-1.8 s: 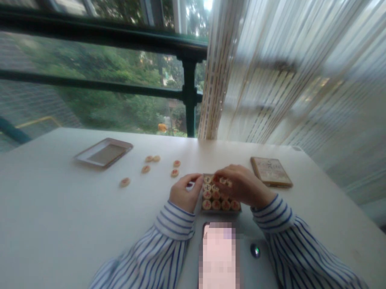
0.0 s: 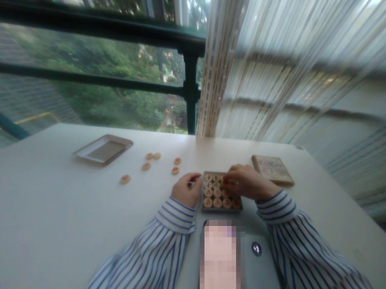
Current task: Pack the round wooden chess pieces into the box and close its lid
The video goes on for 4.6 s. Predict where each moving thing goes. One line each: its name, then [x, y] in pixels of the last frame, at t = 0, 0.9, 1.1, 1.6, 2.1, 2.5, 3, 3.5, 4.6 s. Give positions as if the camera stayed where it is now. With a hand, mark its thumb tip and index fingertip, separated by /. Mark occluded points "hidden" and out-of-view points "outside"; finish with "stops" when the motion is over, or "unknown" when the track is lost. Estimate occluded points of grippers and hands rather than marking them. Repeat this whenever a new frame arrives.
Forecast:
right hand: [225, 187]/[226, 186] [226, 187]/[226, 186] [228, 186]/[225, 185] [229, 186]/[225, 186] [230, 187]/[226, 187] [229, 187]/[226, 186] [229, 186]/[227, 186] [231, 176]/[229, 178] [223, 175]/[221, 177]

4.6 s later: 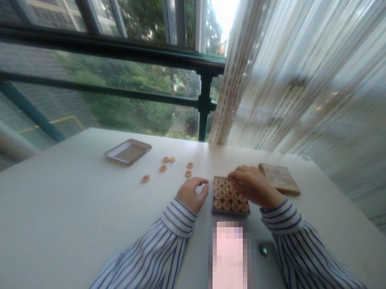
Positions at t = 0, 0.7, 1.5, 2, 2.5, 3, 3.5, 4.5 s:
round wooden chess piece: [145, 178] [145, 178] [145, 178] [147, 180] [148, 179] [148, 178] [152, 176] [170, 178]
left hand: [207, 186]/[208, 183] [179, 183]/[181, 180] [152, 179]/[151, 173] [148, 180]/[148, 174] [148, 180]/[149, 175] [149, 178]/[150, 172] [153, 179]/[154, 171] [171, 180]/[171, 171]
right hand: [232, 180]/[230, 182] [211, 183]/[213, 188] [184, 180]/[183, 182] [173, 182]/[172, 183] [171, 183]/[170, 183] [173, 182]/[172, 182] [178, 181]/[175, 179] [197, 179]/[193, 177]

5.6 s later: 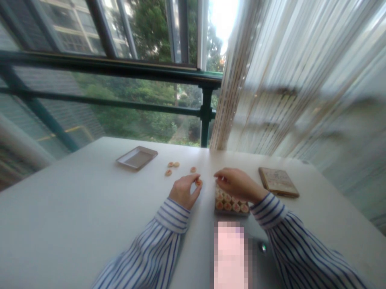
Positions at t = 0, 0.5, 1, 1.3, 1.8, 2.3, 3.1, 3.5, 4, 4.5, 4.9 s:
round wooden chess piece: [198, 182] [207, 181] [215, 177] [215, 177] [218, 182] stops
left hand: [199, 185]/[200, 176] [208, 185]/[208, 175] [219, 181]/[215, 172] [219, 181]/[215, 175] [222, 186]/[218, 180] [221, 188]/[217, 181] [217, 184]/[215, 181] stops
right hand: [219, 181]/[214, 178] [223, 183]/[219, 180] [228, 180]/[223, 177] [228, 179]/[223, 175] [224, 184]/[221, 182] [221, 184]/[218, 184] [220, 185]/[216, 180] [221, 185]/[218, 182] [220, 185]/[220, 184] [221, 187]/[218, 183] [220, 188]/[219, 183]

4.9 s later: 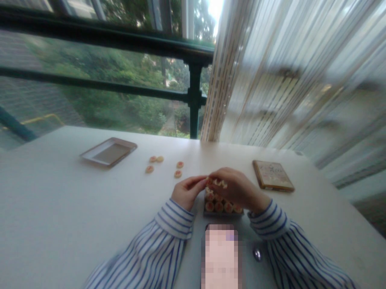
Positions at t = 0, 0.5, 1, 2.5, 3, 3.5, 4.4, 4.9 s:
round wooden chess piece: [209, 181] [209, 179] [218, 179] [218, 186] stops
right hand: [211, 188]/[209, 181] [213, 185]/[211, 180] [219, 183]/[218, 180] [219, 189]/[221, 189] stops

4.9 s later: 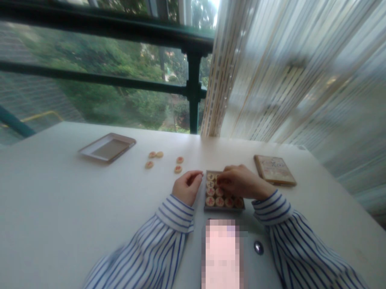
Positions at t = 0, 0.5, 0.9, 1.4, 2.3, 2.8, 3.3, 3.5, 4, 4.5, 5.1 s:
left hand: [202, 176]/[202, 174] [202, 176]/[202, 174] [202, 176]/[202, 174] [202, 177]/[202, 174] [205, 179]/[204, 180] [195, 168]/[193, 166] [181, 145]/[179, 144] [166, 143]/[165, 142] [152, 162]/[151, 159] [153, 171]/[152, 166] [154, 168]/[153, 167]
right hand: [221, 185]/[220, 185] [222, 185]/[220, 185] [223, 178]/[221, 177] [231, 169]/[230, 172] [230, 170]/[230, 174] [229, 170]/[227, 173] [229, 169]/[227, 173] [227, 170]/[226, 173] [210, 172]/[208, 175] [175, 161]/[173, 162] [174, 163]/[173, 164]

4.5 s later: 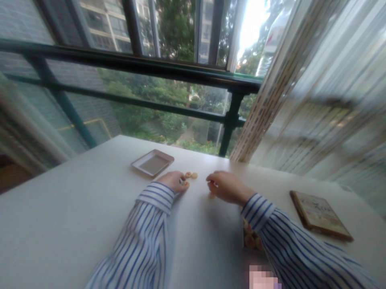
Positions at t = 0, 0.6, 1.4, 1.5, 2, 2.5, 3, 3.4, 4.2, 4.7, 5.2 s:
round wooden chess piece: [186, 185] [186, 185] [208, 182] [213, 185] [229, 191] [238, 200] [245, 202] [246, 200] [249, 192] stops
left hand: [187, 190]/[186, 184] [189, 187]/[187, 186] [211, 186]/[209, 184] [214, 188]/[212, 185] [229, 195]/[229, 191] [239, 204]/[238, 199] [246, 207]/[245, 202] [247, 207]/[246, 201] [251, 200]/[245, 190] [251, 197]/[245, 188] [250, 194]/[243, 185]
right hand: [211, 185]/[208, 185] [211, 186]/[208, 186] [234, 184]/[229, 182] [238, 186]/[233, 183] [249, 196]/[243, 192] [254, 199]/[248, 194] [253, 202]/[250, 202] [252, 202]/[249, 202] [253, 194]/[250, 191] stops

